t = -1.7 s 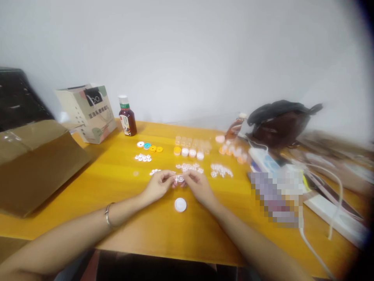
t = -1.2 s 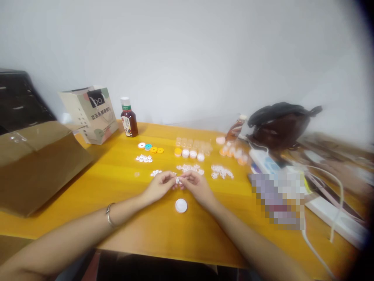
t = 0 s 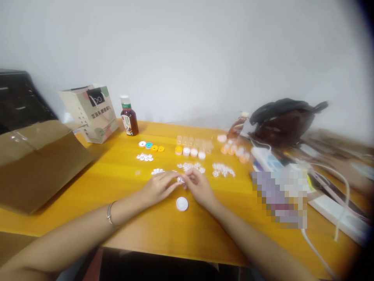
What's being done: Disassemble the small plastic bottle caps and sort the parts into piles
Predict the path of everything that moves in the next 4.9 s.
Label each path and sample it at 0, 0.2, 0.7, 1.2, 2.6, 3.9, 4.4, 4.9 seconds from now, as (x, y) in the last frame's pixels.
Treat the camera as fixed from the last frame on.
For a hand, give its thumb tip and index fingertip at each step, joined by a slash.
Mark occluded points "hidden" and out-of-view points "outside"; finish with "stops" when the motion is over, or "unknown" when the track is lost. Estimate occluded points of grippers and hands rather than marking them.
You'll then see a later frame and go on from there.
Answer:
white round plastic cap: (182, 204) (182, 204) (182, 204) (182, 204) (182, 204) (182, 200) (181, 197) (205, 156)
small white plastic valve: (179, 180) (177, 178) (174, 173) (173, 171) hidden hidden hidden hidden
small translucent plastic ring: (182, 180) (185, 177) (200, 165) (197, 166) hidden hidden hidden hidden
left hand: (178, 183)/(182, 177) (176, 181)/(179, 175) (174, 178)/(175, 171) (171, 174)/(172, 169) (177, 181)/(179, 177) (180, 210)/(184, 197) (179, 207)/(184, 194) (178, 205)/(183, 195)
right hand: (182, 175)/(185, 180) (186, 172)/(188, 175) (199, 163)/(198, 164) (198, 166)/(197, 167) (181, 178)/(180, 175) (202, 176)/(205, 174) (184, 205)/(183, 197) (203, 160)/(205, 157)

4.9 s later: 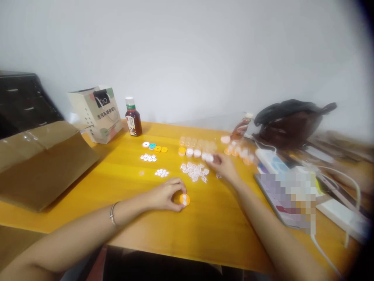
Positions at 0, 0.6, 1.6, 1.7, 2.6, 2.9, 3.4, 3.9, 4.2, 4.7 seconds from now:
small white plastic plug: (185, 200) (185, 199) (185, 197) (185, 197) (184, 192) (175, 183) (163, 170) (165, 172) hidden hidden
left hand: (182, 207)/(187, 196) (182, 207)/(187, 197) (181, 197)/(184, 196) (182, 196)/(184, 195) (183, 196)/(183, 195) (183, 194)/(181, 193) (162, 171)/(160, 174) (164, 175)/(163, 178) (183, 194)/(185, 193) (190, 194)/(189, 195)
right hand: (207, 162)/(209, 159) (206, 159)/(206, 155) (190, 207)/(183, 195) (189, 204)/(183, 196) (183, 203)/(184, 194) (185, 204)/(185, 194) (187, 201)/(185, 193) (188, 201)/(186, 192) (187, 200)/(186, 191) (185, 201)/(187, 193)

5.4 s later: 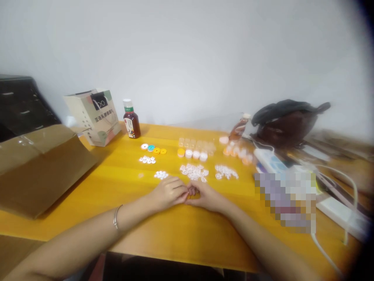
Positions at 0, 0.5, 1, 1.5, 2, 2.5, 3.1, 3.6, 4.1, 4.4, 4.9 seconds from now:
orange plastic disc: (185, 196) (185, 196) (185, 195) (186, 196) (187, 195) (187, 195) (184, 195) (185, 195) (184, 194) (184, 196) (171, 165)
left hand: (187, 192)/(186, 192) (160, 173)/(158, 174) (177, 190)/(177, 188) (182, 194)/(182, 193) (183, 197)/(184, 195) (185, 195)/(182, 195) (140, 175)/(140, 175) (140, 175)/(140, 176) (173, 191)/(176, 183) (183, 202)/(187, 195) (171, 169)/(173, 161)

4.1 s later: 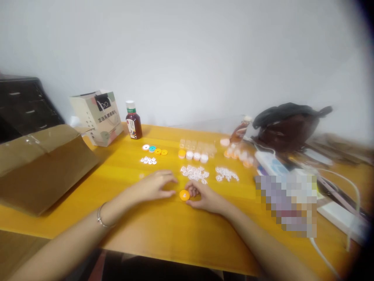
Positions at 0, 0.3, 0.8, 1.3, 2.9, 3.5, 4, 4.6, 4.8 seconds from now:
orange plastic disc: (185, 195) (185, 197) (171, 166) (163, 150) stops
small white plastic washer: hidden hidden (185, 197) (185, 197) hidden (141, 155) (144, 157) hidden hidden
orange bottle cap base: hidden hidden hidden hidden (244, 157) (194, 185) (184, 200) stops
clear plastic cap cover: hidden hidden hidden hidden hidden (194, 180) (187, 195) stops
left hand: (174, 192)/(177, 184) (183, 203)/(187, 196) (172, 170)/(173, 163) (166, 153)/(165, 150) (186, 201)/(189, 202) (141, 154)/(143, 155) (143, 157)/(145, 155) (152, 155)/(154, 151) (183, 210)/(181, 193)
right hand: (188, 202)/(186, 193) (189, 202)/(188, 194) (190, 204)/(190, 194) (189, 200)/(191, 198) (244, 161)/(245, 151) (196, 184)/(192, 178) (187, 201)/(183, 191) (185, 202)/(187, 192) (183, 202)/(187, 190)

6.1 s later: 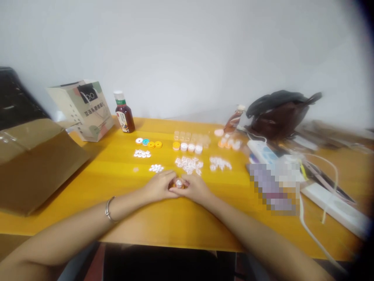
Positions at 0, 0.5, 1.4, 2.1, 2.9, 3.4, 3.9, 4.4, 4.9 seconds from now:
clear plastic cap cover: (179, 183) (179, 182) (179, 184) (180, 184) (180, 183) (180, 183) (180, 183) (180, 183) (187, 170)
right hand: (172, 189)/(188, 187) (174, 186)/(186, 188) (179, 196)/(182, 183) (177, 193)/(180, 173) (179, 191)/(179, 177) (178, 189)/(177, 178) (176, 192)/(176, 178) (177, 189)/(176, 182) (186, 172)/(187, 168)

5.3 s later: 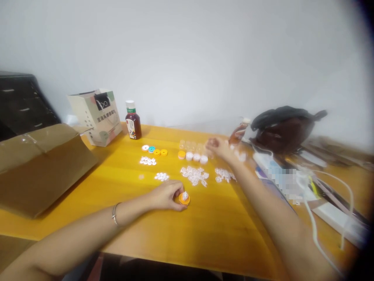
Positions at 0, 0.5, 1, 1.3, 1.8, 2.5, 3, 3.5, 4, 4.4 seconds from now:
clear plastic cap cover: (209, 146) (203, 148) (199, 147) hidden hidden hidden hidden hidden hidden hidden
white plastic nozzle insert: (185, 195) (185, 195) (186, 195) (185, 195) (185, 195) (185, 195) (197, 181) (191, 181) (186, 186) (186, 185)
left hand: (184, 208)/(180, 197) (185, 208)/(181, 196) (185, 208)/(180, 196) (188, 207)/(179, 196) (186, 205)/(183, 195) (185, 204)/(178, 197) (186, 206)/(179, 197) (190, 216)/(178, 199) (186, 189)/(189, 185) (184, 188)/(188, 183)
right hand: (207, 145)/(208, 142) (202, 149)/(199, 147) (198, 150)/(198, 148) (184, 195)/(188, 192) (186, 201)/(186, 190) (186, 198)/(184, 200) (195, 181)/(198, 187) (191, 184)/(193, 185) (188, 188)/(187, 187) (189, 185)/(185, 186)

